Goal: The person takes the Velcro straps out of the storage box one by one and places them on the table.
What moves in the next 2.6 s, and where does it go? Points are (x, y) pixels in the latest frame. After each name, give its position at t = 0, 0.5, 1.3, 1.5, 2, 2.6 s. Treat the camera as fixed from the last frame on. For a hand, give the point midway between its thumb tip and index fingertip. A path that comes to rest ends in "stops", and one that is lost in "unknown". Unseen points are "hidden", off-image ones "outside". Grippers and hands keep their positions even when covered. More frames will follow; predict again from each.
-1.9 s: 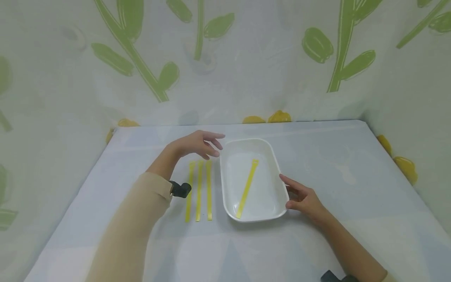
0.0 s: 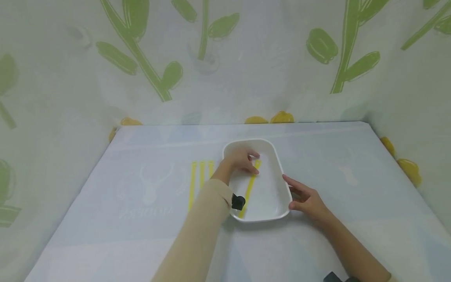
yellow Velcro strap: (249, 189) (249, 189) (252, 188) (255, 185) (256, 181) (258, 176)
left hand: (258, 166) (256, 171) (258, 167) (259, 165) (263, 158) (265, 152)

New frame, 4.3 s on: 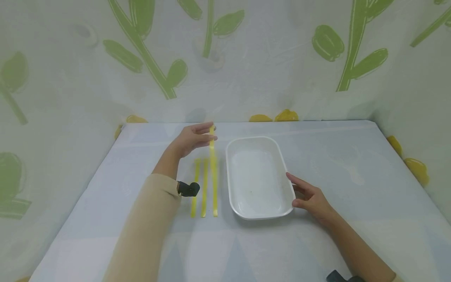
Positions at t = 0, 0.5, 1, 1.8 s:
yellow Velcro strap: (213, 155) (196, 165) (183, 181) (184, 191)
left hand: (212, 131) (193, 142) (185, 159) (187, 168)

